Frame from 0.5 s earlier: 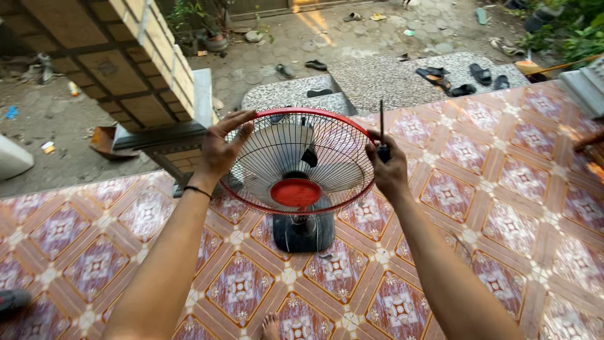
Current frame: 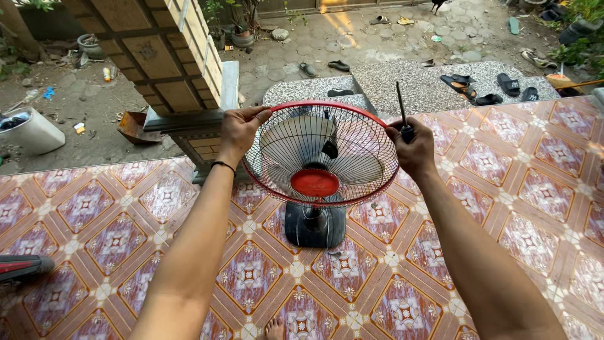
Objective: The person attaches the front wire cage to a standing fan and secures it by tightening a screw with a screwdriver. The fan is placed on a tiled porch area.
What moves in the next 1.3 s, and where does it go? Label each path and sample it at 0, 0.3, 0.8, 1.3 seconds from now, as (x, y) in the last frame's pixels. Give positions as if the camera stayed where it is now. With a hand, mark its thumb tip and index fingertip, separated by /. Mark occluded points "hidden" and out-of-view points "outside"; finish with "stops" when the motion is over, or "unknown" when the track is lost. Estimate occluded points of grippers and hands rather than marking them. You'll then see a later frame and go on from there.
black-handled screwdriver: (403, 115) (412, 115) (417, 123) (415, 139)
left hand: (269, 113)/(269, 108) (258, 127)/(253, 118) (261, 152)/(248, 138) (282, 179)/(262, 152)
right hand: (387, 129)/(390, 130) (396, 130)/(399, 130) (398, 136)/(402, 134) (398, 148)/(412, 141)

